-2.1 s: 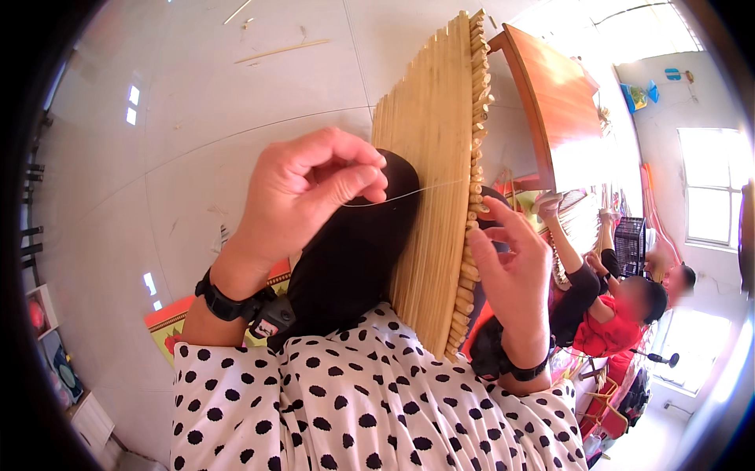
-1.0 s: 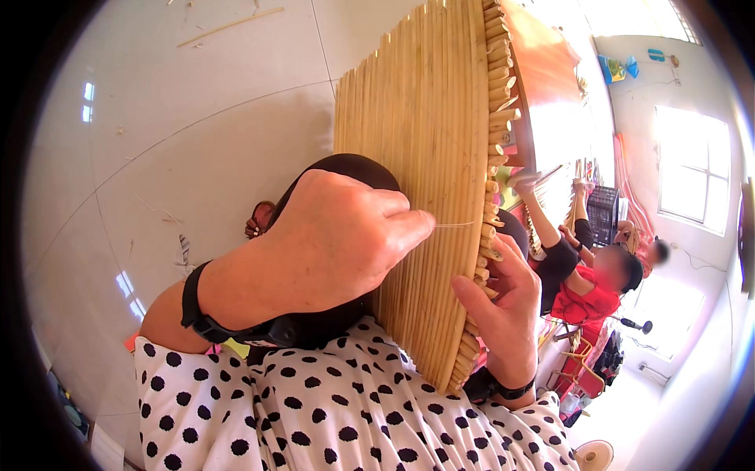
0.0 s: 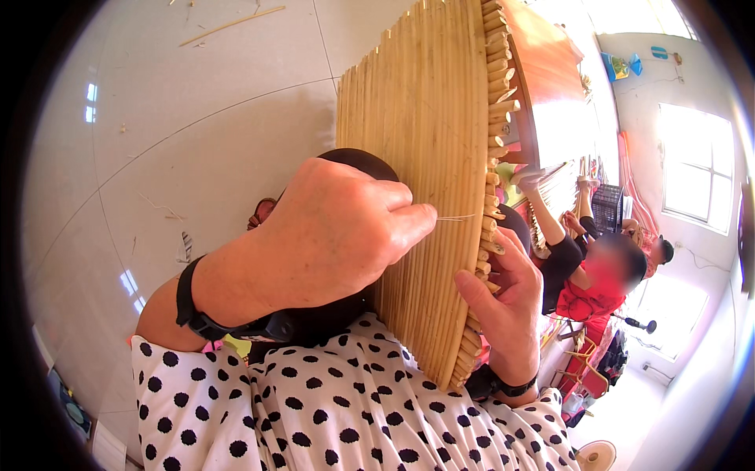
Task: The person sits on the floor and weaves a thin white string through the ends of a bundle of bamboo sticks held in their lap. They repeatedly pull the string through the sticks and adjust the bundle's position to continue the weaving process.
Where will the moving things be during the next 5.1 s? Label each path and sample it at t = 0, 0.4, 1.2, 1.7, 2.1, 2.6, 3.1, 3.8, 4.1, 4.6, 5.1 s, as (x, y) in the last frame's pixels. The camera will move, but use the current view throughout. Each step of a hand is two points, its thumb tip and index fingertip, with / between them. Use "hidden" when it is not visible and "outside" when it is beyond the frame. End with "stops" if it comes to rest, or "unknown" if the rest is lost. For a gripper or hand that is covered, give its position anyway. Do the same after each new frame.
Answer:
bamboo stick panel: (433, 177) (432, 179) (444, 181) (421, 182) (385, 167) (379, 158) (379, 159) (380, 160) (382, 161) (396, 163) (416, 164)
thin white string with needle: (454, 218) (452, 220) (443, 217) (354, 214) (289, 221) (297, 228) (300, 229) (305, 232) (306, 233) (318, 226) (343, 219)
left hand: (396, 224)/(416, 214) (393, 227)/(414, 217) (388, 217)/(407, 212) (329, 195)/(350, 186) (271, 198)/(291, 187) (275, 204)/(306, 194) (289, 199)/(312, 190) (292, 196)/(318, 191) (298, 191)/(322, 188) (306, 198)/(329, 191) (327, 200)/(346, 191)
right hand: (456, 274)/(471, 222) (455, 276)/(470, 226) (445, 273)/(463, 221) (397, 284)/(412, 208) (373, 297)/(384, 201) (371, 315)/(384, 202) (365, 308)/(386, 198) (374, 314)/(391, 202) (375, 312)/(392, 201) (389, 300)/(403, 203) (404, 300)/(425, 206)

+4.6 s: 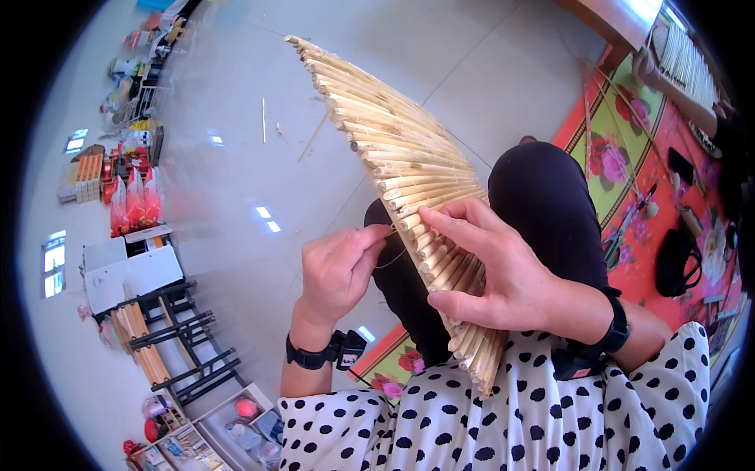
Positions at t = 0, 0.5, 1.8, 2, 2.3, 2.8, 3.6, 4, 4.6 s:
bamboo stick panel: (413, 188) (419, 182) (427, 170) (421, 173) (420, 173) (420, 176) (421, 172) (423, 174) (431, 207)
thin white string with needle: (392, 257) (404, 246) (392, 251) (390, 254) (391, 254) hidden hidden hidden (368, 244)
left hand: (380, 242)/(383, 233) (389, 238)/(390, 229) (371, 246)/(381, 238) (373, 246)/(383, 236) (378, 244)/(387, 235) (379, 230)/(368, 210) (388, 202)/(358, 182) (393, 199)/(349, 162) (350, 179)/(392, 137)
right hand: (438, 299)/(432, 215) (448, 297)/(449, 209) (442, 311)/(427, 210) (441, 310)/(427, 210) (441, 310)/(427, 211) (430, 302)/(422, 216) (426, 301)/(419, 218) (424, 313)/(419, 215) (471, 348)/(441, 260)

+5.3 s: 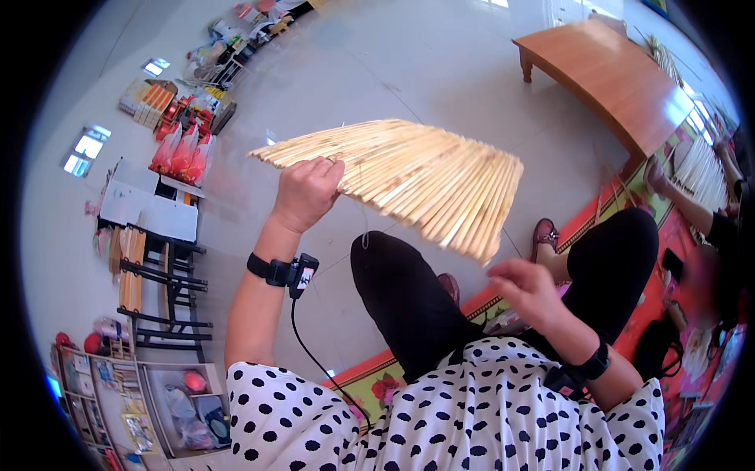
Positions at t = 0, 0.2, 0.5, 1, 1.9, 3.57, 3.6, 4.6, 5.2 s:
bamboo stick panel: (413, 179) (426, 148) (505, 160) (536, 143) (528, 164) (489, 181) (487, 179) (518, 172) (496, 171)
thin white string with needle: (365, 221) (415, 226) (499, 236) hidden hidden (460, 236) stops
small striped white cloth: hidden hidden hidden hidden (373, 316) hidden hidden (387, 317) (368, 277)
left hand: (338, 176)/(339, 170) (370, 183)/(369, 182) (458, 205)/(452, 202) (526, 252)/(522, 213) (543, 317)/(550, 258) (441, 220)/(448, 217) (426, 223)/(431, 217) (407, 328)/(402, 333) (366, 283)/(371, 279)
right hand: (493, 279)/(490, 265) (477, 231)/(470, 220) (510, 163)/(516, 158) (548, 160)/(547, 149) (589, 179)/(583, 162) (520, 240)/(520, 206) (523, 239)/(523, 206) (578, 215)/(587, 184) (534, 239)/(540, 219)

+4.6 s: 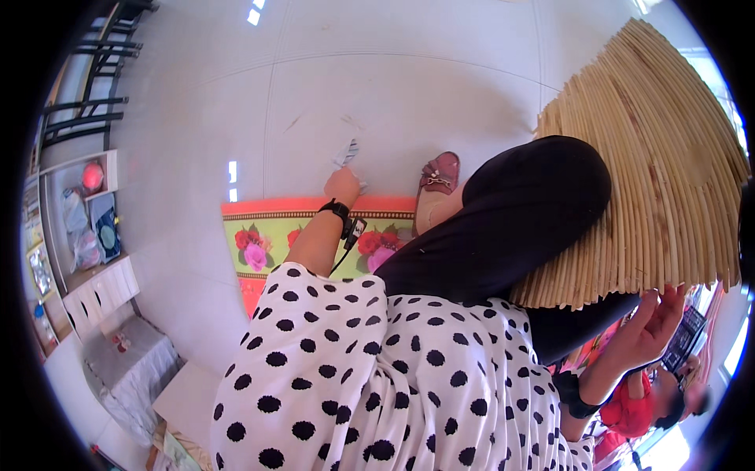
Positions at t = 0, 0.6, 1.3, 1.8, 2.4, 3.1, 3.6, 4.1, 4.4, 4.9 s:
bamboo stick panel: (643, 188) (661, 196) (649, 207) (665, 186) (665, 195) (674, 206) (674, 206) (670, 185) (672, 165) (675, 163)
thin white string with needle: (643, 268) (643, 268) hidden hidden (580, 228) (573, 286) (607, 303) (630, 254) (582, 214) (508, 164)
small striped white cloth: (348, 159) (381, 122) (583, 241) (527, 213) (488, 165) (448, 184) (369, 172) stops
left hand: (358, 177)/(348, 180) (370, 119)/(380, 117) (621, 269)/(623, 257) (610, 246)/(600, 239) (532, 215)/(537, 204) (485, 245)/(487, 228) (564, 295)/(591, 266) (609, 246)/(618, 228) (585, 223)/(598, 215) (456, 55)/(446, 49)
right hand: (654, 293)/(675, 284) (629, 280)/(648, 277) (605, 266)/(619, 276) (607, 258)/(615, 281) (607, 263)/(615, 281) (580, 298)/(600, 286) (592, 295)/(615, 296) (618, 282)/(641, 279) (607, 275)/(633, 268) (601, 279)/(632, 267)

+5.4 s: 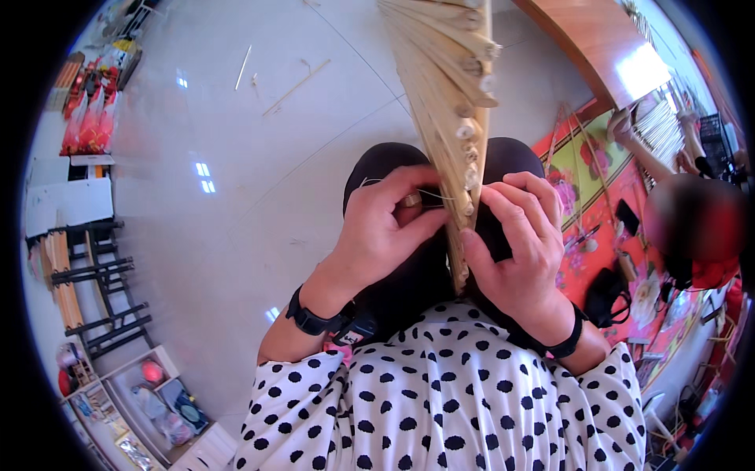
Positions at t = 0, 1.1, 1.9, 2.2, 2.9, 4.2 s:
bamboo stick panel: (454, 112) (485, 93) (488, 96) (484, 89) (477, 93) (470, 86)
thin white string with needle: (432, 195) (390, 228) hidden hidden hidden (429, 173)
left hand: (437, 218)/(435, 180) (441, 201)/(448, 230) (462, 187)/(464, 216) (457, 159)/(460, 195) (454, 157)/(457, 198) (410, 184)/(428, 172)
right hand: (469, 231)/(484, 189) (504, 208)/(508, 197) (521, 204)/(526, 184) (525, 198)/(530, 183) (507, 216)/(526, 225) (508, 205)/(521, 185)

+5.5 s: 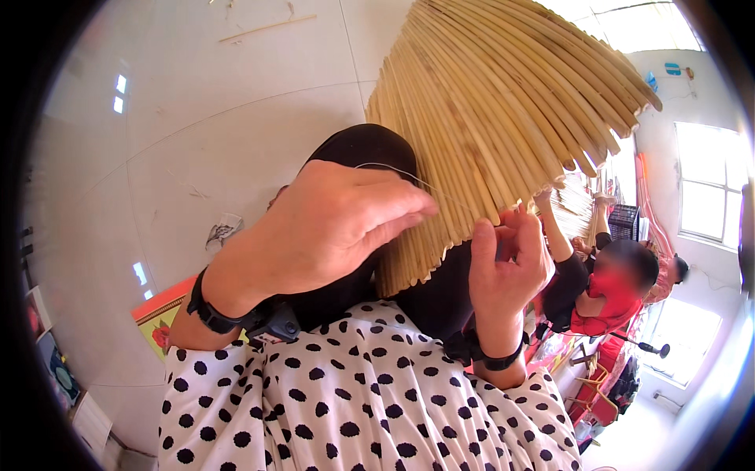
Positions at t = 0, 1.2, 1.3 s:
bamboo stick panel: (490, 124) (516, 137) (516, 137)
thin white string with needle: (401, 173) (484, 234) (484, 233)
left hand: (405, 213)/(420, 205) (428, 244)/(461, 223) (427, 244)/(461, 222)
right hand: (475, 222)/(506, 197) (512, 245)/(534, 227) (510, 245)/(532, 226)

